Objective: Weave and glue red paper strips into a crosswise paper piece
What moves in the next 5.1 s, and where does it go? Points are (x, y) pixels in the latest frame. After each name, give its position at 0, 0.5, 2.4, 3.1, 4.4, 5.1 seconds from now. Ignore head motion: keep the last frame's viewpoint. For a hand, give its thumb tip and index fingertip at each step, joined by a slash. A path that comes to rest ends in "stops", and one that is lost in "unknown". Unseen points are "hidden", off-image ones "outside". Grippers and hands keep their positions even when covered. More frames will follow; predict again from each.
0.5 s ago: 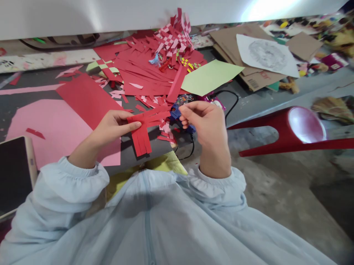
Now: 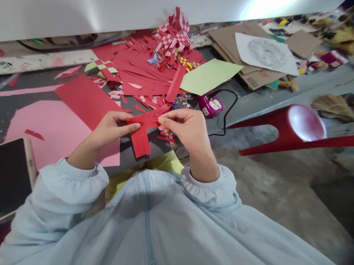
right hand: (158, 119)/(160, 120) (143, 125)/(147, 123) (193, 93)/(192, 101) (214, 90)/(209, 99) (156, 116)/(157, 121) (151, 128)/(150, 127)

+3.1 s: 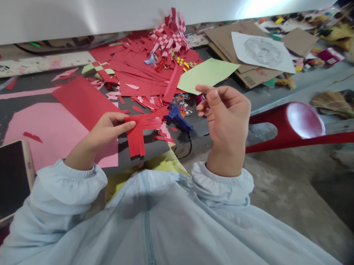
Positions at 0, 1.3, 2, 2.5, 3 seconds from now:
red woven paper strip piece: (137, 127) (135, 129) (136, 125) (134, 125) (136, 119)
left hand: (138, 125)/(136, 130) (140, 125)/(139, 127) (140, 122)/(136, 126) (138, 121)/(135, 124) (135, 118)/(130, 125)
right hand: (209, 89)/(205, 98) (153, 117)/(154, 121) (148, 128)/(148, 127) (155, 119)/(157, 123) (182, 106)/(186, 111)

